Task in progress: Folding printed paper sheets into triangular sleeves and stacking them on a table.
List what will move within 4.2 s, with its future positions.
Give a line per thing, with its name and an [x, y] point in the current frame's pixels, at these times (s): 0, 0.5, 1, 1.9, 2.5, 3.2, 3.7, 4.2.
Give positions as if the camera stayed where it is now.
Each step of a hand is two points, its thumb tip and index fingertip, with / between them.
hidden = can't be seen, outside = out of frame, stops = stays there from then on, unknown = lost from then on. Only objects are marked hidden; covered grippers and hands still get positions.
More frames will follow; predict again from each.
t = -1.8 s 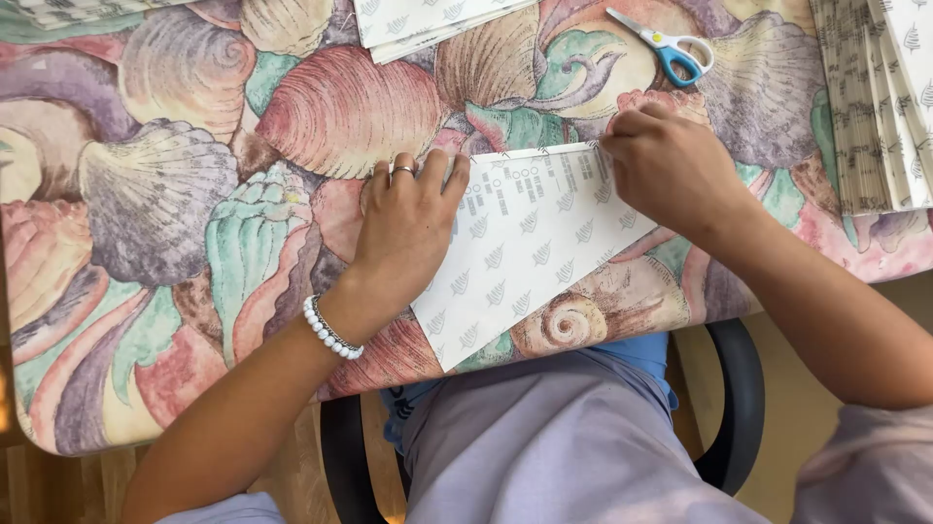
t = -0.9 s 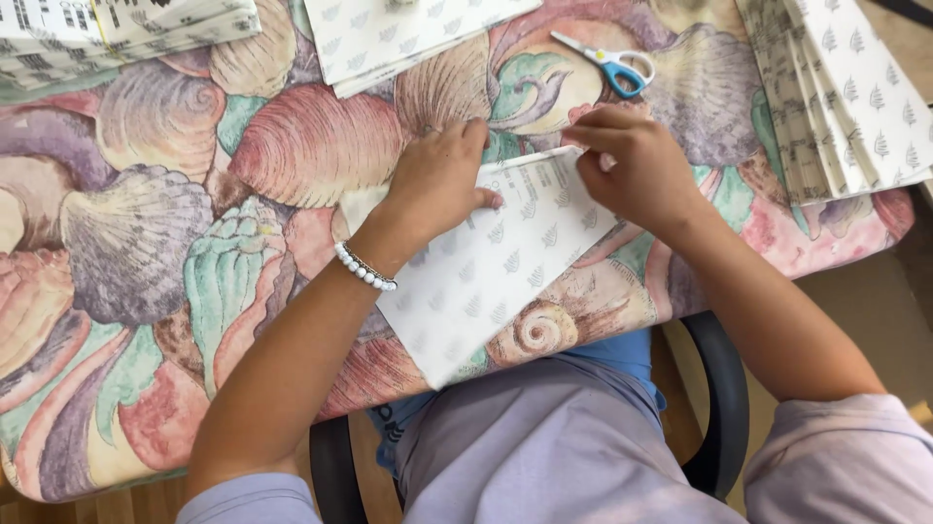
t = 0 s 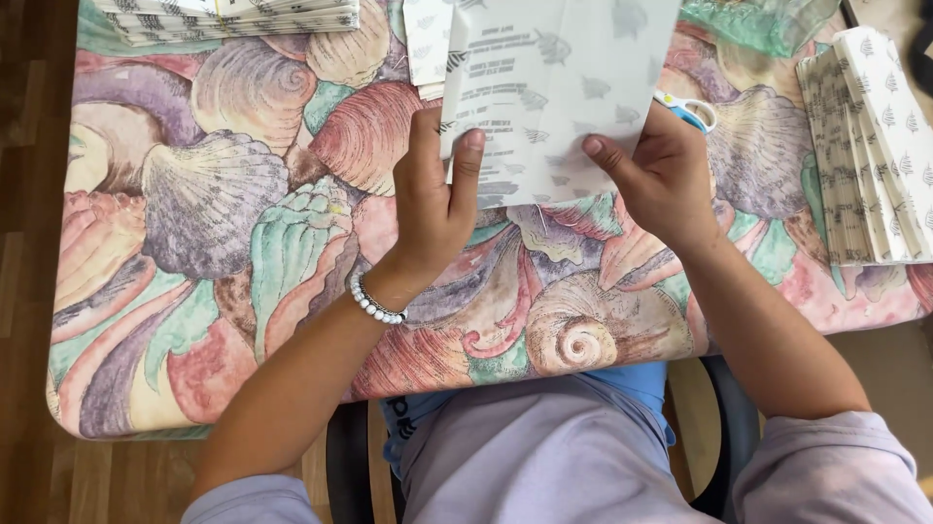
white leaf-printed paper sheet: [551, 90] [643, 203] [570, 215] [617, 218] [600, 220] stops
left hand: [474, 139]/[467, 117] [475, 173]/[469, 129] [469, 196]/[472, 192] [494, 273]/[497, 269] [493, 273]/[495, 269] [494, 279]/[505, 272] [488, 278]/[505, 273] [496, 281]/[505, 269]
right hand: [591, 143]/[591, 116] [622, 148]/[625, 127] [543, 151]/[532, 127] [553, 296]/[541, 291] [575, 263]/[573, 266] [610, 265]/[603, 263] [640, 269]/[625, 257] [601, 272]/[590, 262]

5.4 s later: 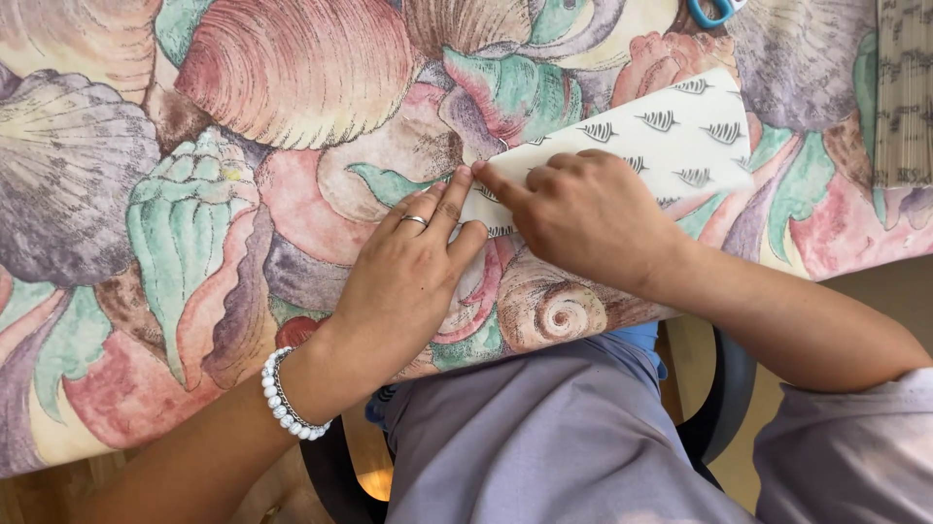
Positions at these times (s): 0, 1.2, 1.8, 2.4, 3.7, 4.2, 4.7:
white leaf-printed paper sheet: [620, 146] [656, 154] [625, 133] [608, 171] [828, 137] hidden hidden
left hand: [460, 251]/[460, 244] [470, 244]/[510, 222] [471, 249]/[511, 215] [464, 243]/[539, 219] [457, 217]/[463, 216] [652, 266]/[700, 124] [535, 251]/[521, 256]
right hand: [520, 198]/[481, 163] [664, 197]/[648, 192] [519, 209]/[510, 143] [653, 177]/[645, 172] [676, 207]/[691, 197] [760, 209]/[809, 207] outside

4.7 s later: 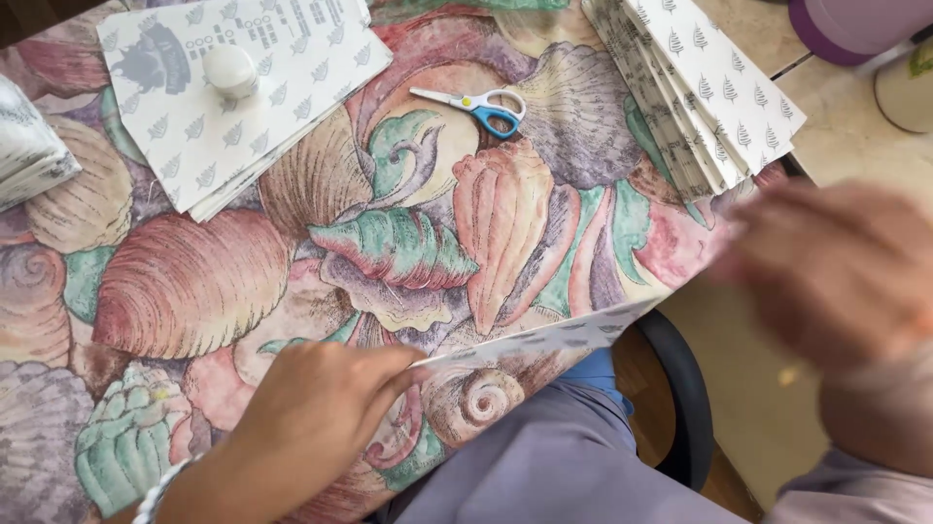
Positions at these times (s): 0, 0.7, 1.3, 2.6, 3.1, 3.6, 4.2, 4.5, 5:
white leaf-printed paper sheet: [561, 335] [581, 321] [673, 32] stops
white leaf-printed paper sheet: [245, 80] [245, 80] [245, 80] [248, 84] [232, 101] [214, 110] [220, 140] [97, 201] [219, 242]
left hand: [418, 378]/[416, 379] [391, 360]/[424, 367] [226, 202]/[217, 177] [209, 192]/[179, 177] [206, 188]/[197, 183] [212, 188]/[99, 160] [121, 166]/[125, 161] outside [52, 333]/[55, 313]
right hand: [743, 264]/[719, 259] [578, 283]/[579, 297] outside [228, 175]/[218, 168] [221, 130]/[209, 119] [222, 135]/[186, 65] [240, 98]/[230, 101] [251, 126]/[170, 43] [325, 196]/[315, 119]

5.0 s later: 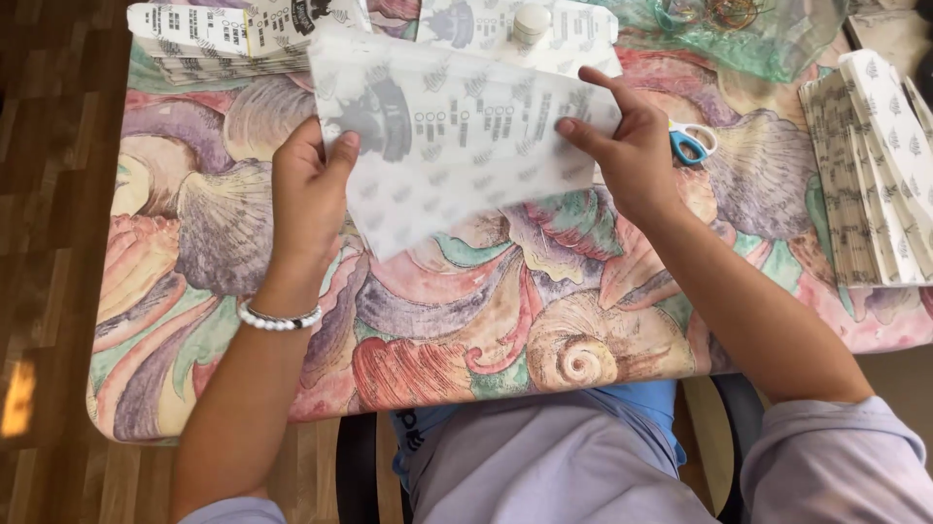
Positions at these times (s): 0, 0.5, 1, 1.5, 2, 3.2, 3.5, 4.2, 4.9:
white leaf-printed paper sheet: [452, 138] [466, 144] [473, 145] [461, 142] [469, 141] [467, 156] [464, 165] [528, 271] [530, 269]
left hand: [355, 134]/[362, 123] [369, 130]/[372, 130] [384, 156]/[389, 135] [360, 148]/[365, 145] [361, 154]/[365, 147] [371, 161]/[364, 143] [374, 172]/[376, 175] [450, 196]/[448, 197] [443, 188]/[441, 195]
right hand: [561, 126]/[578, 73] [569, 147]/[590, 93] [582, 146]/[587, 122] [566, 160]/[576, 128] [556, 166]/[570, 130] [499, 105]/[498, 92] [501, 97]/[499, 100] [511, 187]/[512, 186] [512, 190]/[504, 194]

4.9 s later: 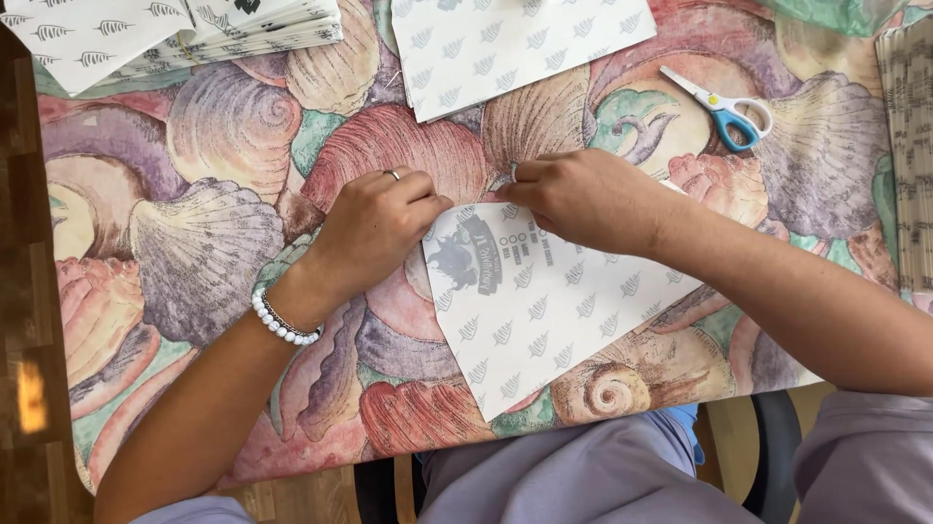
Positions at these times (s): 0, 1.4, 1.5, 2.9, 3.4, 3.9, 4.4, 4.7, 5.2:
white leaf-printed paper sheet: [547, 291] [559, 298] [555, 295] [564, 292] [564, 284] [555, 300] [560, 288] stops
left hand: [440, 205]/[438, 212] [453, 248]/[483, 210] [458, 251]/[479, 210] [469, 258]/[504, 208] [483, 250]/[517, 206] [496, 247]/[522, 203] [501, 246]/[535, 204] [498, 244]/[532, 204] [590, 231]/[582, 169]
right hand: [523, 203]/[513, 205] [523, 214]/[504, 218] [528, 213]/[511, 221] [637, 213]/[566, 204] [655, 213]/[657, 209] [580, 225]/[566, 224] [667, 199]/[657, 201] [597, 218]/[592, 221] [688, 185]/[670, 172]

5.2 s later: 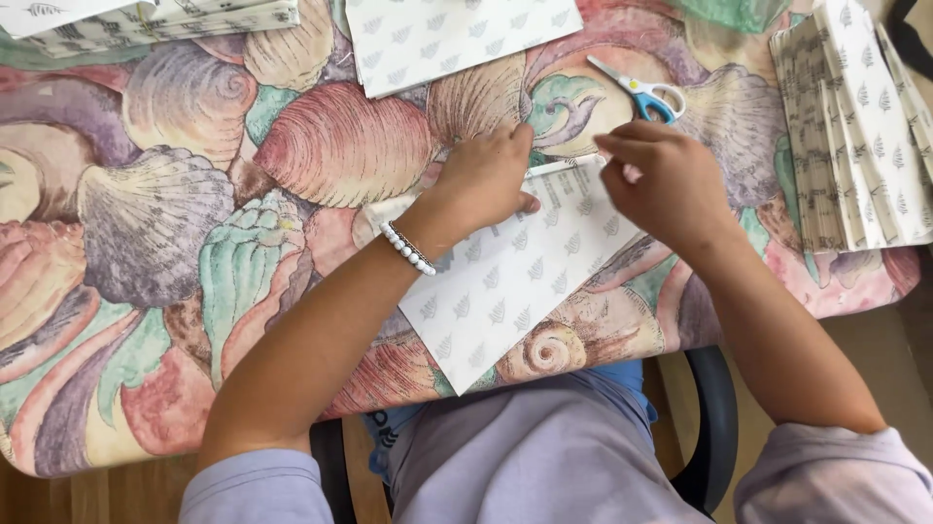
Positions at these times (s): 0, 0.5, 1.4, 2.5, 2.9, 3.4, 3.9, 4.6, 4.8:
white leaf-printed paper sheet: [503, 262] [528, 74] [572, 216] [577, 220] [567, 218] [567, 222] stops
left hand: [532, 211]/[522, 152] [429, 133]/[421, 74] [439, 207]/[439, 175] [452, 281]/[457, 277] [454, 276]/[452, 278] [451, 285]/[465, 275] [451, 294]/[474, 279] [448, 287]/[468, 280] [444, 289]/[471, 278]
right hand: [611, 160]/[595, 149] [561, 146]/[558, 89] [542, 175]/[565, 157] [512, 310]/[491, 298] [513, 270]/[511, 272] [562, 265]/[557, 266] [586, 279]/[572, 261] [594, 273]/[587, 260] [594, 268]/[584, 267]

